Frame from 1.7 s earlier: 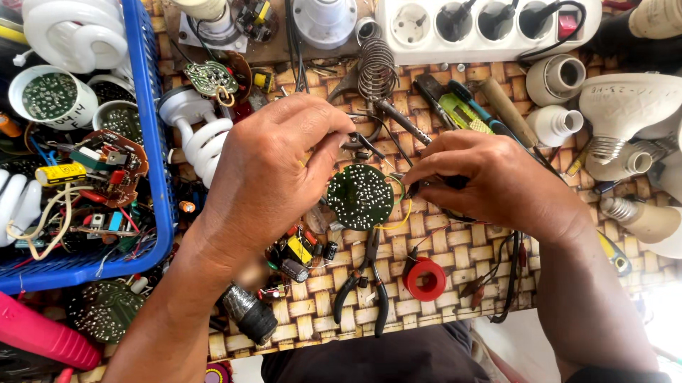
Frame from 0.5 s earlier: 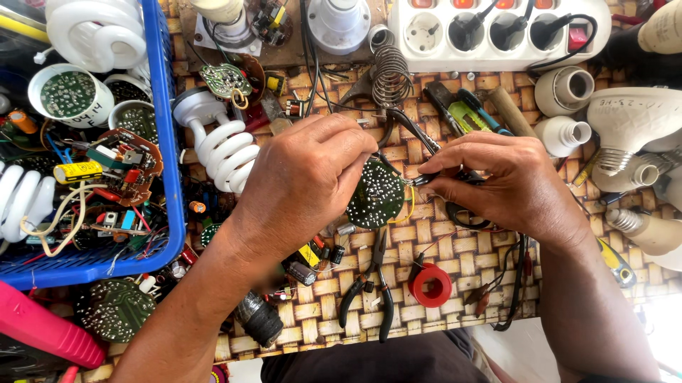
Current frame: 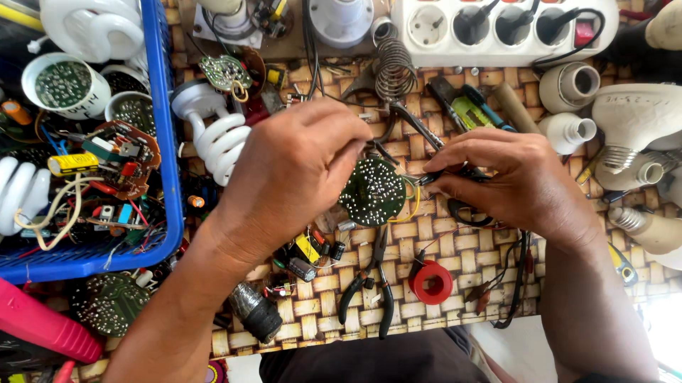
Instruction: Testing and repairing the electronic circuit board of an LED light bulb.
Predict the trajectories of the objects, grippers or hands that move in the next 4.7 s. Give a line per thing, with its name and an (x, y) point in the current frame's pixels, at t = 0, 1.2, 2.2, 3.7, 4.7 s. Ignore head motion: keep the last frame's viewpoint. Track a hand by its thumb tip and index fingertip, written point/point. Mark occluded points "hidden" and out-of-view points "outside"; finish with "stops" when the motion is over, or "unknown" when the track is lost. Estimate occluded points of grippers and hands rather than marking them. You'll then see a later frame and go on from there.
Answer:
black test probe: (384, 152) (371, 165) (374, 178) (376, 171) (381, 170)
black test lead with clip: (428, 178) (434, 195) (427, 193) (426, 219) (433, 188)
left hand: (361, 140)/(365, 138) (350, 147)/(353, 156) (341, 159)/(360, 160) (346, 155)/(362, 153) (355, 157)/(361, 157)
right hand: (429, 195)/(428, 169) (440, 202)/(429, 187) (442, 178)/(426, 179) (420, 200)/(415, 207) (426, 157)/(436, 148)

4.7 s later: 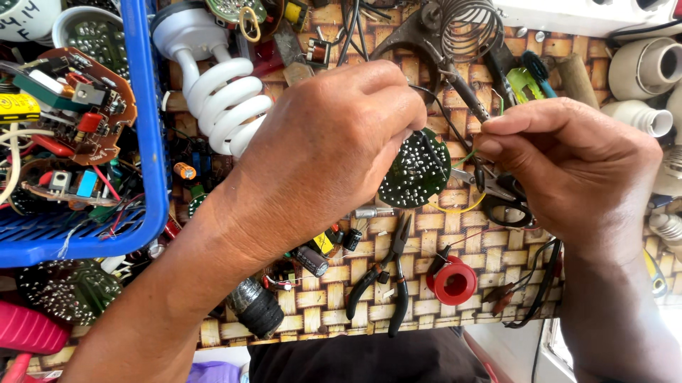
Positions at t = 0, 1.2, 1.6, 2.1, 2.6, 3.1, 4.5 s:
black test probe: (430, 149) (427, 142) (425, 141) (419, 139) (423, 135) hidden (431, 137)
left hand: (396, 128)/(408, 130) (391, 130)/(400, 129) (386, 128)/(393, 132) (388, 127)/(391, 130) (393, 124)/(407, 120) (386, 128)/(414, 116) (396, 126)/(408, 131)

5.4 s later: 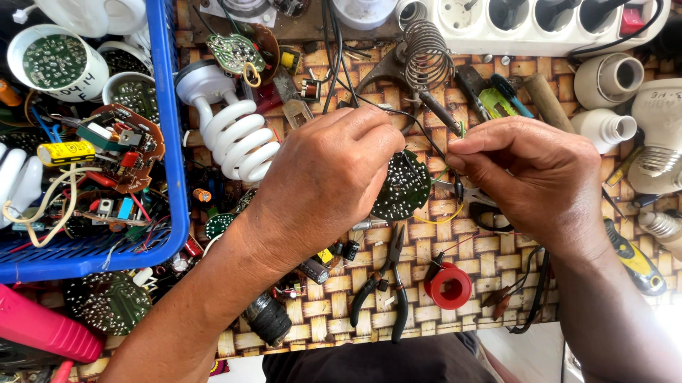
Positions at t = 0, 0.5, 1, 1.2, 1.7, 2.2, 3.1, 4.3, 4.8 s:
left hand: (378, 152)/(379, 158) (376, 152)/(385, 156) (380, 154)/(390, 155) (382, 151)/(394, 152) (379, 151)/(386, 154) (378, 150)/(383, 156) (377, 154)/(398, 149) (389, 149)/(407, 146) (388, 147)/(406, 145)

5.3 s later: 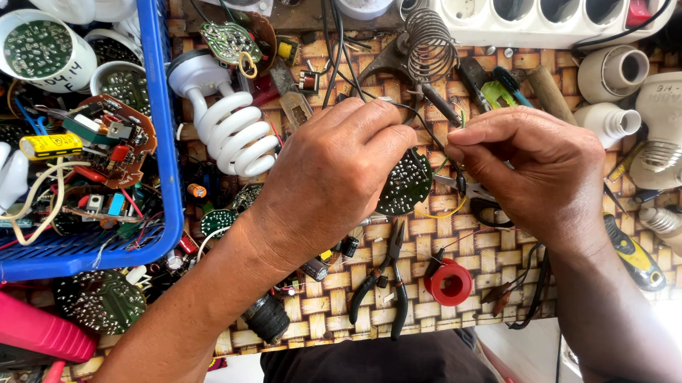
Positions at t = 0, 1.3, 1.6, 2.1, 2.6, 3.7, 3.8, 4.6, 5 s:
left hand: (400, 144)/(410, 141) (380, 144)/(405, 141) (383, 147)/(406, 139) (383, 144)/(406, 139) (386, 144)/(411, 136) (393, 140)/(410, 139) stops

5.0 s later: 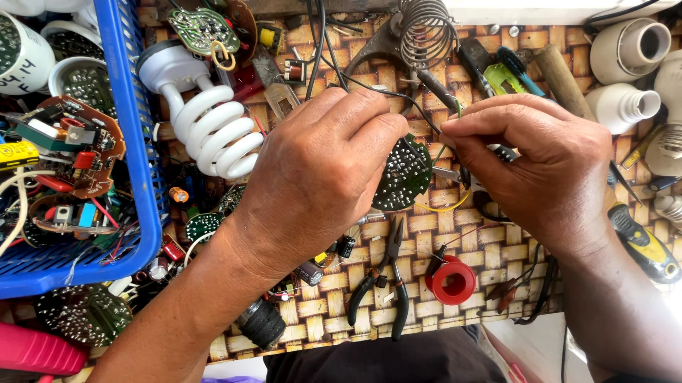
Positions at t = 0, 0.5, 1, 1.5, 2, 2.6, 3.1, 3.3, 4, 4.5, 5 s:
left hand: (385, 133)/(399, 132) (382, 138)/(401, 131) (391, 133)/(398, 133) (396, 137)/(398, 134) stops

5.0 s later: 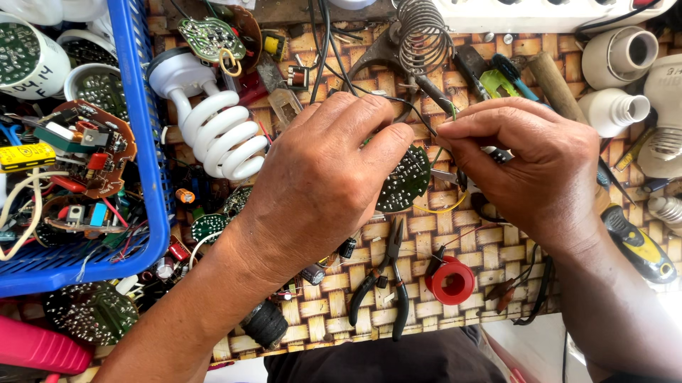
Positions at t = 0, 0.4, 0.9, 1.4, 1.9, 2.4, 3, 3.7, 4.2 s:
round green circuit board with yellow and green wires: (403, 179) (403, 179) (403, 180) (401, 180) (407, 172) (411, 168) (418, 171) stops
black test lead with clip: (462, 179) (462, 178) (461, 179) (460, 178) (465, 168) stops
left hand: (396, 144)/(399, 138) (399, 143)/(403, 134) (395, 136)/(398, 139) (397, 138)/(396, 141) (385, 142)/(390, 145) (377, 140)/(379, 151) (379, 141)/(375, 164) stops
right hand: (441, 127)/(446, 132) (440, 129)/(445, 130) (442, 128)/(446, 132) (433, 125)/(443, 121) (439, 108)/(445, 101) (445, 109)/(454, 101) stops

